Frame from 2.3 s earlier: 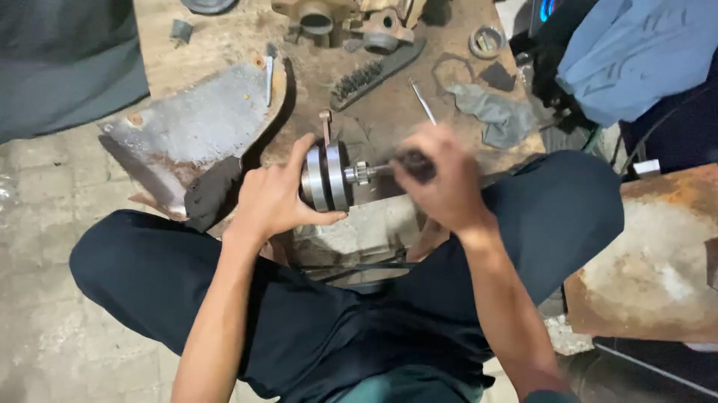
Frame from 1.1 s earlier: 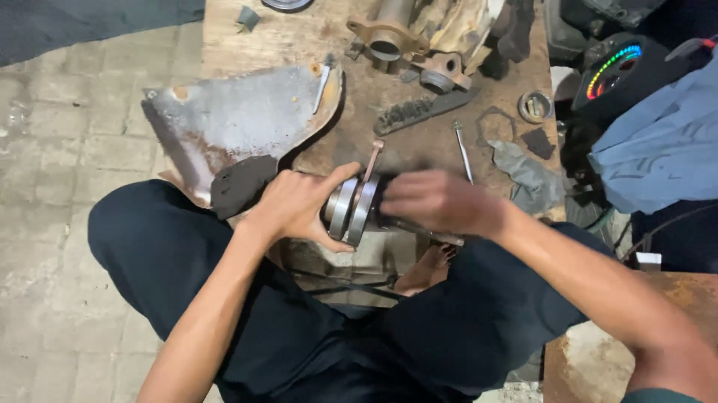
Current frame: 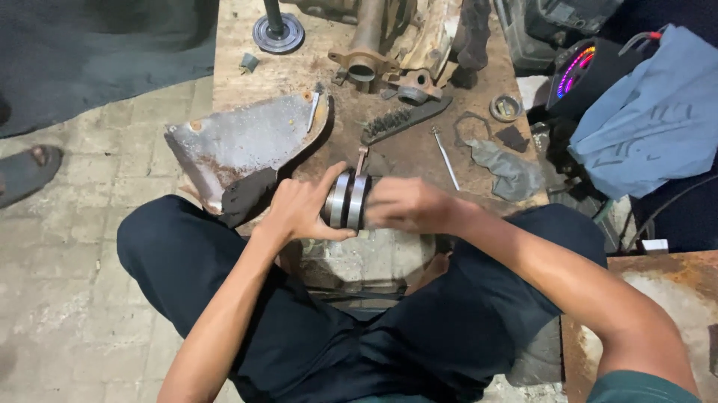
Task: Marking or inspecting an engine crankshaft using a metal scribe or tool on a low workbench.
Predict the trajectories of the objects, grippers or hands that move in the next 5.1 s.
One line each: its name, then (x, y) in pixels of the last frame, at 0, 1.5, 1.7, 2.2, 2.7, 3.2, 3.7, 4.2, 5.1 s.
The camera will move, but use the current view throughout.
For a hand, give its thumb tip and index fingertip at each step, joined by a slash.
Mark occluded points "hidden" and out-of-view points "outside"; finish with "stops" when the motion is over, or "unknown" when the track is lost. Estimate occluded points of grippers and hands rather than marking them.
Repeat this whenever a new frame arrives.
small dark piece of sandpaper: hidden (388, 206) (396, 187) (389, 191) (381, 194) (374, 198) (400, 184) (372, 206) (375, 206)
right hand: (371, 222)/(368, 219) (374, 205)/(371, 206) (378, 181)/(378, 188) (372, 219)/(371, 217) (369, 232)/(373, 231) (378, 209)/(375, 208) (387, 181)/(380, 172) (376, 221)/(375, 220) (376, 216)/(372, 212)

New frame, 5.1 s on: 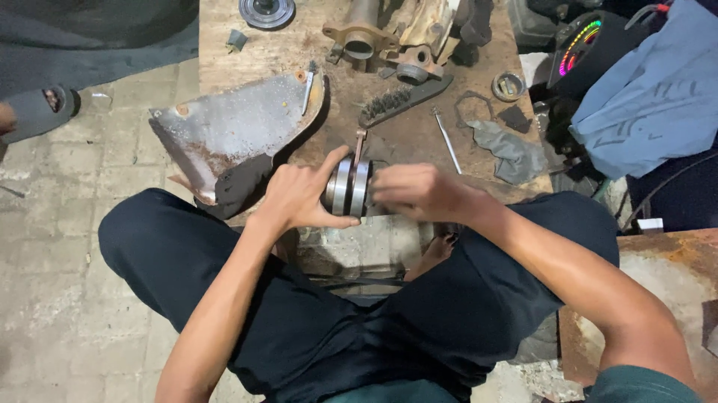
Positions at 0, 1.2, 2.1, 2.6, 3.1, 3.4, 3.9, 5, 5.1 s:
small dark piece of sandpaper: (376, 190) (379, 185) (386, 181) (420, 153) (402, 191) (391, 190) (376, 190) (379, 191) (384, 189)
right hand: (377, 201)/(373, 196) (381, 196)/(377, 189) (384, 187)/(379, 184) (402, 150)/(396, 146) (385, 187)/(377, 185) (378, 202)/(376, 197) (377, 200)/(370, 194) (380, 199)/(373, 195) (379, 192)/(369, 189)

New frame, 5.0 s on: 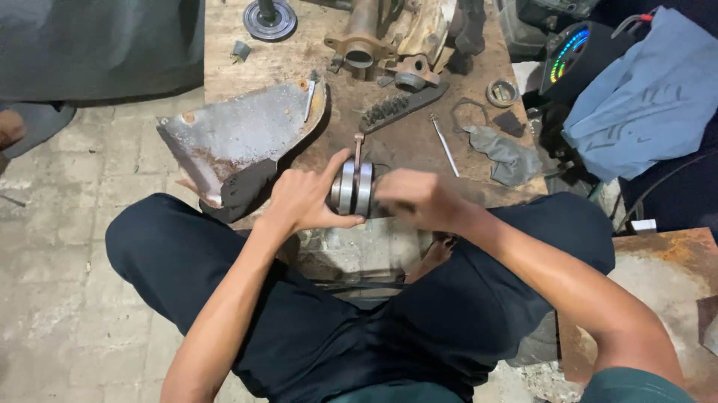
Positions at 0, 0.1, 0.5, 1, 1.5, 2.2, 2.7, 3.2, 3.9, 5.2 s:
small dark piece of sandpaper: (381, 193) (386, 190) (400, 184) (397, 194) (401, 183) (393, 194) (391, 193) hidden hidden (418, 176)
right hand: (383, 200)/(375, 196) (382, 194)/(372, 190) (387, 178)/(379, 180) (381, 189)/(371, 187) (383, 180)/(378, 179) (382, 189)/(375, 185) (380, 188)/(374, 183) (378, 205)/(370, 199) (378, 200)/(370, 193) (400, 172)/(395, 167)

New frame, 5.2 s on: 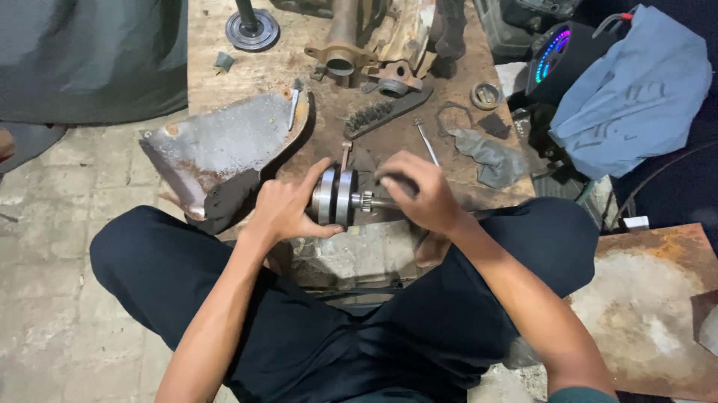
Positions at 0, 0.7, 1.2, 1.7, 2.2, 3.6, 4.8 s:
small dark piece of sandpaper: (399, 182) (363, 201) (371, 206) (380, 212) (393, 192) (359, 191) (357, 187)
right hand: (381, 179)/(376, 175) (363, 198)/(357, 191) (363, 206)/(356, 200) (370, 205)/(357, 203) (378, 190)/(371, 186) (341, 248)/(350, 192) (342, 259)/(359, 197)

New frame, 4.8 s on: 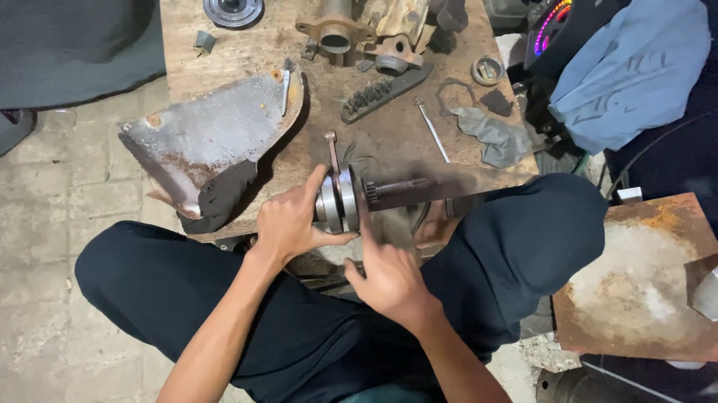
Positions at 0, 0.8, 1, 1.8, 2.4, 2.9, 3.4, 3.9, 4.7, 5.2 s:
steel crankshaft with connecting rod: (349, 200) (352, 205) (351, 208) (355, 207) (357, 192) (354, 188) (354, 185) (355, 186) (356, 191) (355, 194)
small dark piece of sandpaper: (361, 185) (369, 229) (372, 234) (386, 224) (413, 199) (405, 218) (367, 183) (367, 163) (368, 174) (368, 182)
left hand: (354, 235)/(324, 166) (359, 244)/(331, 169) (357, 246)/(331, 173) (359, 249)/(327, 176) (356, 224)/(330, 156) (353, 223)/(324, 155) (352, 219)/(323, 153) (352, 222)/(324, 151) (355, 229)/(329, 159) (353, 234)/(331, 158)
right hand: (349, 261)/(363, 195) (348, 238)/(364, 207) (356, 246)/(364, 223) (379, 221)/(385, 213) (404, 185)/(401, 182) (391, 215)/(404, 215) (369, 233)/(370, 183) (359, 223)/(367, 162) (359, 236)/(369, 176) (357, 251)/(370, 189)

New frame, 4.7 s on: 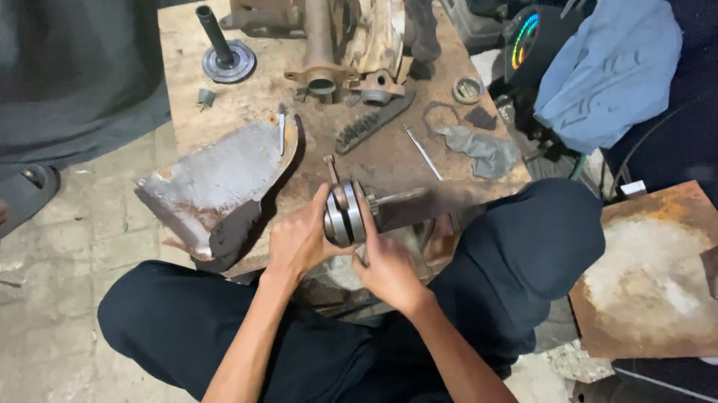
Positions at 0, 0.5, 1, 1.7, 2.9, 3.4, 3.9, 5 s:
small dark piece of sandpaper: (362, 195) (363, 202) (363, 201) (362, 200) (362, 199) (361, 192) (366, 212) (362, 188)
right hand: (360, 255)/(364, 196) (360, 269)/(365, 208) (354, 267)/(363, 198) (378, 266)/(365, 214) (364, 252)/(360, 201) (365, 244)/(359, 194) (368, 244)/(360, 213) (357, 256)/(363, 192)

